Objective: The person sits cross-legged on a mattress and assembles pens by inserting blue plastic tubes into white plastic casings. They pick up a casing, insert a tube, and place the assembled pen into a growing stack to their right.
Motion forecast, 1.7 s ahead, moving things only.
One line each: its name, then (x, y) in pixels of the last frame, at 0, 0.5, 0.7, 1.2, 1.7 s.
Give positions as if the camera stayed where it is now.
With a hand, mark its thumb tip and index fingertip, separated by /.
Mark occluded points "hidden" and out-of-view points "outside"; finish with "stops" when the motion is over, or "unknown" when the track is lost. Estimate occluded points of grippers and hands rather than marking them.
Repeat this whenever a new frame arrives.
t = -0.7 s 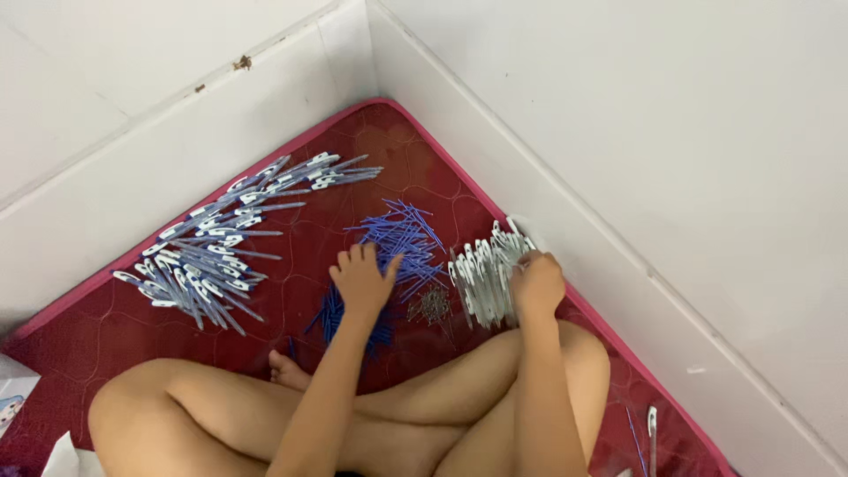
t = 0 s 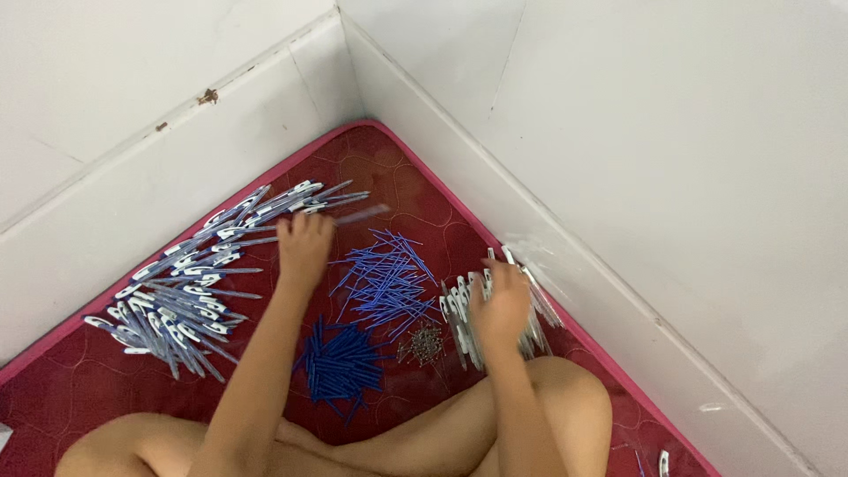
white and clear pen casing: hidden (382, 325) (382, 330) (413, 324) (417, 327)
assembled pen with white clip: (352, 217) (334, 208) stops
left hand: (326, 231)/(327, 226) (368, 328)/(366, 320) (370, 329)/(361, 339) (311, 348)/(311, 374) (396, 323)/(406, 328)
right hand: (478, 276)/(485, 260) (393, 326)/(390, 324) (392, 332)/(390, 329) (414, 327)/(411, 322) (424, 329)/(415, 329)

